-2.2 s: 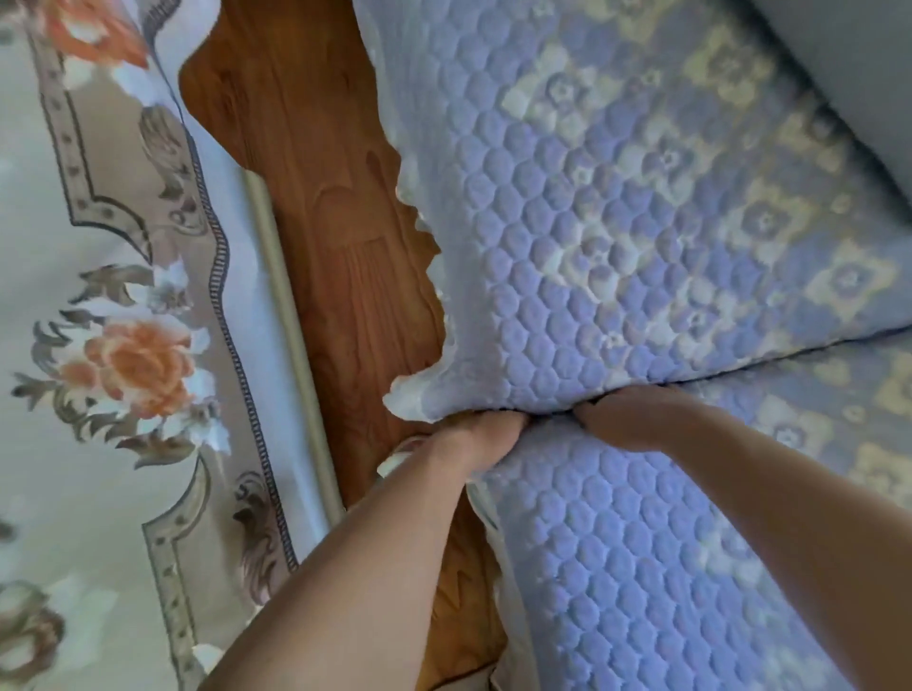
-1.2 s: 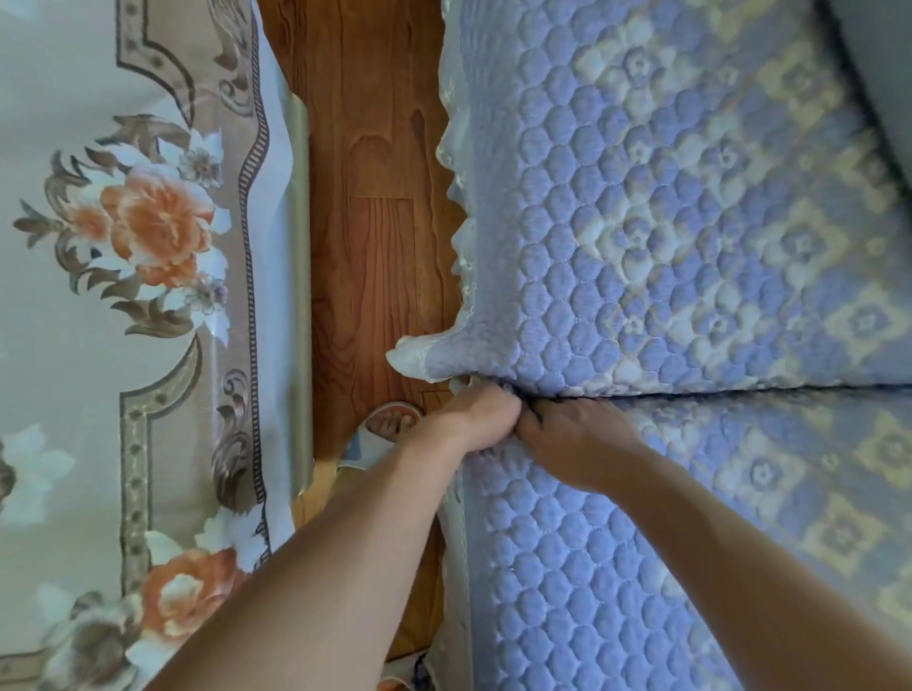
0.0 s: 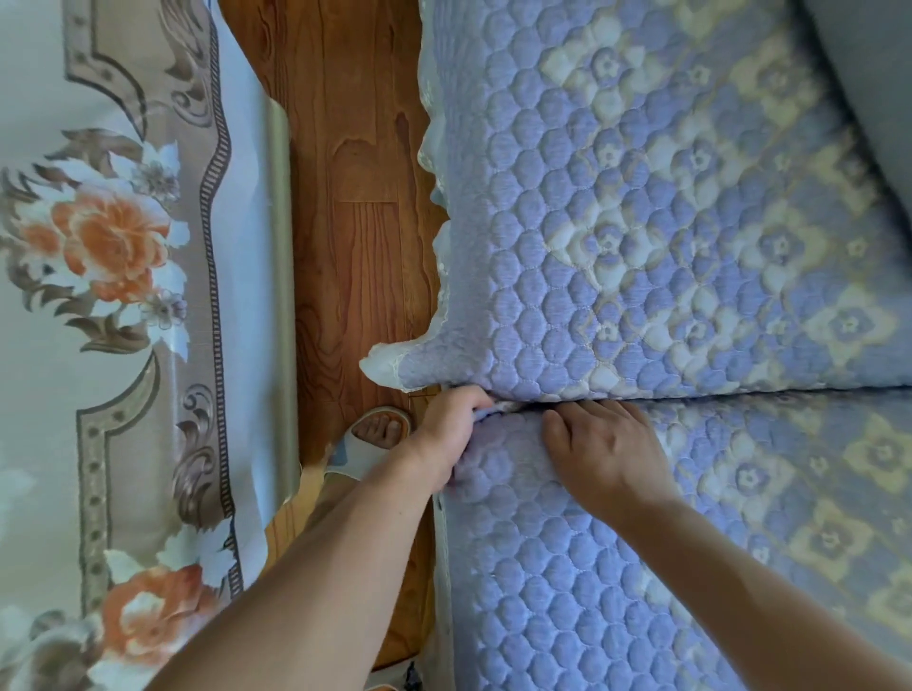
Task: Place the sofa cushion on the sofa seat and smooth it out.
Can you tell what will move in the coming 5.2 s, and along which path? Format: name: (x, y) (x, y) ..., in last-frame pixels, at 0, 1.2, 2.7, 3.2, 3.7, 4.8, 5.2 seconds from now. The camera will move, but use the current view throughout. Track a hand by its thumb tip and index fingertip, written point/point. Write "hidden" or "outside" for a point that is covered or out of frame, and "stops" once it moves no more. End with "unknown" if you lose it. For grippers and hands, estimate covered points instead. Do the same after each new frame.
purple quilted floral seat cushion cover: (741, 570) (757, 556) (698, 543) (705, 551) (718, 555) (766, 587) (727, 636)
left hand: (502, 406)/(509, 413) (488, 378)/(489, 401) (509, 381)/(510, 394) (504, 394)/(504, 394) (500, 401)/(508, 399) (500, 396)/(503, 408) (543, 451)/(513, 407)
right hand: (564, 412)/(571, 444) (524, 416)/(514, 406) (545, 356)/(546, 392) (497, 406)/(502, 410) (508, 417)/(519, 432) (569, 441)/(574, 409) outside/(619, 671)

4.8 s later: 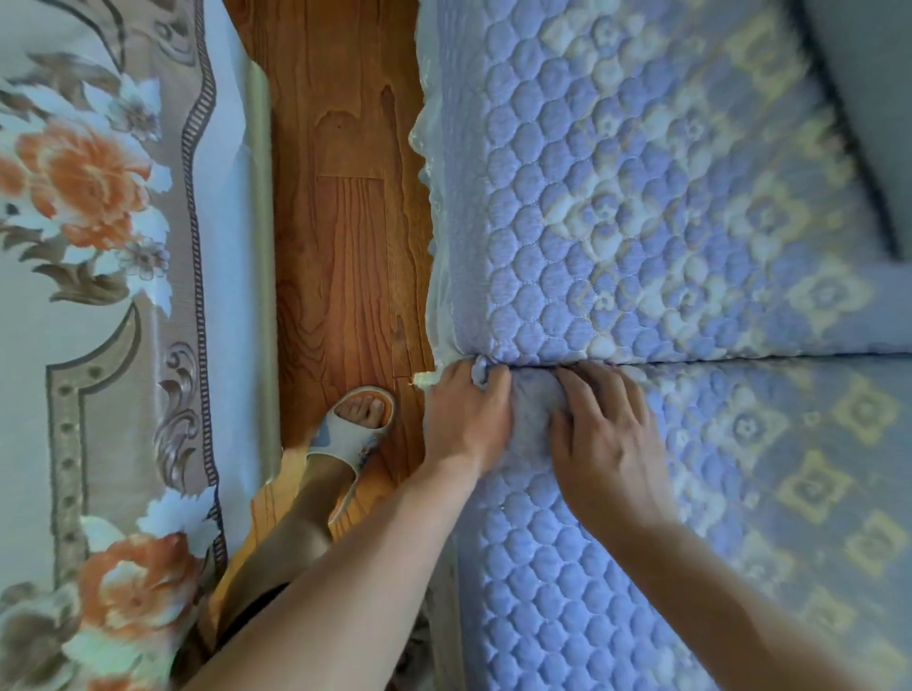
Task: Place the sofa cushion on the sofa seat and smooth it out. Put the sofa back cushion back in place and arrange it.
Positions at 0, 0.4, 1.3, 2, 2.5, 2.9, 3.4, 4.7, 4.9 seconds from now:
purple quilted floral seat cushion cover: (741, 556) (703, 603) (646, 541) (706, 566) stops
long gray sofa back cushion: (869, 93) (869, 93) (869, 93) (869, 93) (869, 93) (869, 93) outside outside outside
left hand: (497, 364)/(498, 378) (539, 417)/(508, 376) outside outside unknown
right hand: (567, 406)/(570, 376) (594, 684)/(613, 630) outside outside unknown

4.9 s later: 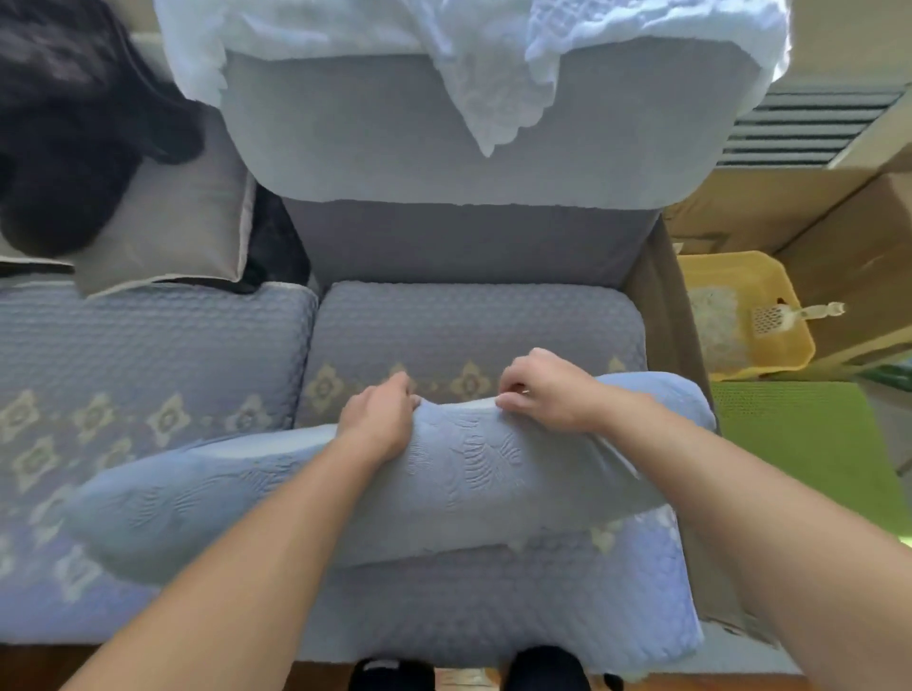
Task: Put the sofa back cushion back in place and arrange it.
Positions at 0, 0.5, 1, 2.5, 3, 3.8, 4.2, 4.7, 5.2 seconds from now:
long gray sofa back cushion: (406, 477) (409, 496) (415, 478) (462, 293) (456, 280) (470, 275) (463, 279) (445, 286) (486, 279)
left hand: (411, 393)/(400, 404) (374, 424)/(349, 435) (320, 424)/(317, 427) (454, 209)/(434, 206) (404, 326)/(370, 323) (386, 311)/(344, 313) (406, 225)/(390, 199) (410, 231)/(388, 211) (398, 317)/(344, 316)
right hand: (499, 408)/(504, 407) (472, 448)/(493, 439) (517, 392)/(535, 409) (548, 205)/(553, 213) (583, 245)/(596, 235) (536, 348)/(546, 335) (514, 210)/(537, 209) (623, 221)/(657, 216) (486, 322)/(496, 314)

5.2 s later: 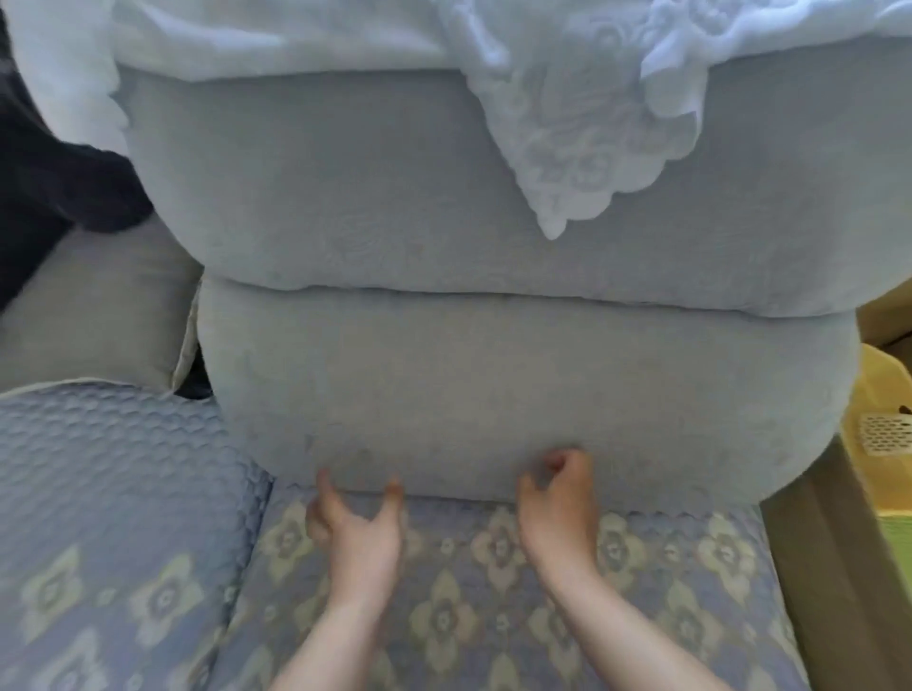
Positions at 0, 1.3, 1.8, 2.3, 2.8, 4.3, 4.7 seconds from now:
long gray sofa back cushion: (527, 396) (496, 410) (496, 410) (496, 410) (496, 410) hidden hidden
white floral lace sofa cover: (556, 64) (556, 64) (556, 64) outside (593, 208) (392, 295) (428, 273)
left hand: (394, 476)/(311, 465) outside (264, 236)/(265, 185) (269, 137)/outside (412, 196)/(337, 7) (33, 574)/(51, 582) (108, 435)/(135, 441)
right hand: (531, 476)/(546, 464) outside (660, 190)/(635, 186) (689, 247)/(660, 249) outside (436, 444)/(459, 409) (279, 286)/(256, 209)

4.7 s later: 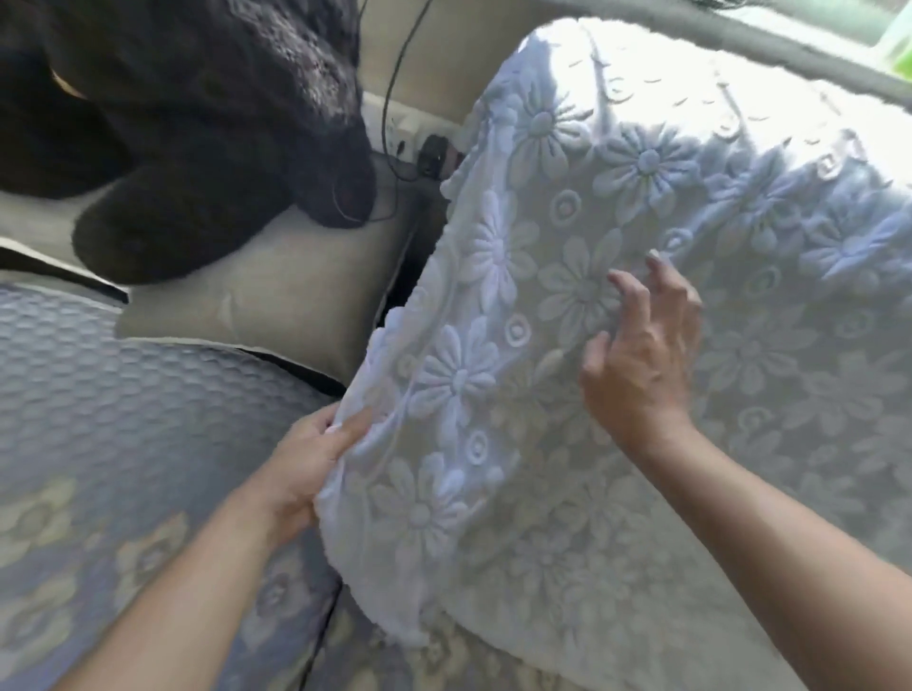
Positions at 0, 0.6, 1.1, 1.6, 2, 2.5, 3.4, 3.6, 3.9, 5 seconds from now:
white floral lace sofa cover: (670, 356) (649, 291) (717, 294) (619, 420) (634, 439) (623, 441) (562, 431) (557, 433) (529, 425) (515, 377)
left hand: (370, 419)/(381, 430) (497, 101)/(485, 124) (546, 201)/(531, 146) (474, 610)/(486, 549) (496, 577)/(482, 544) (515, 570)/(500, 530) (455, 529)/(435, 491) (444, 563)/(425, 519) (441, 499)/(427, 464) (391, 405)/(393, 381)
right hand: (608, 340)/(620, 279) (636, 189)/(676, 144) (636, 186)/(670, 147) outside/(654, 662) outside/(740, 688) (703, 632)/(714, 610) (533, 551)/(540, 529) (495, 608)/(504, 563) (478, 553)/(491, 517) (445, 551)/(462, 508)

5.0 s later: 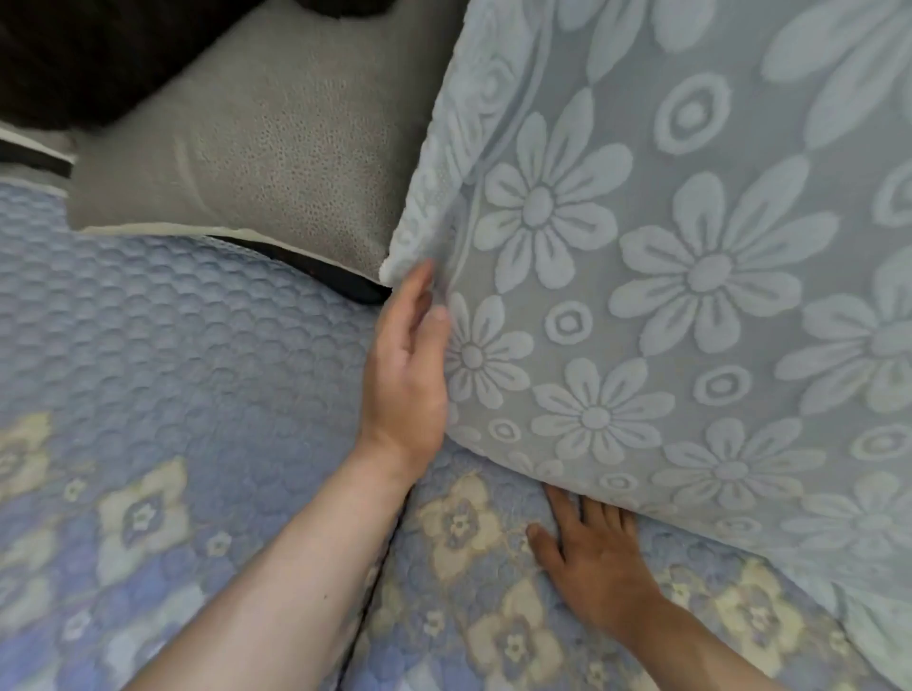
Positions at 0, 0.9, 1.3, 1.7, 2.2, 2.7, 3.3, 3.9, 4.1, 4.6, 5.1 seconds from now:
white floral lace sofa cover: (684, 242) (741, 319) (811, 343) (909, 398) outside (900, 376) outside outside outside outside outside
left hand: (440, 306)/(442, 267) (426, 381)/(469, 359) (751, 658)/(714, 589) outside/(888, 599) outside/(905, 593) outside/(899, 568) outside unknown
right hand: (529, 525)/(550, 461) (695, 563)/(721, 541) (806, 643)/(816, 584) outside outside outside outside outside outside outside outside

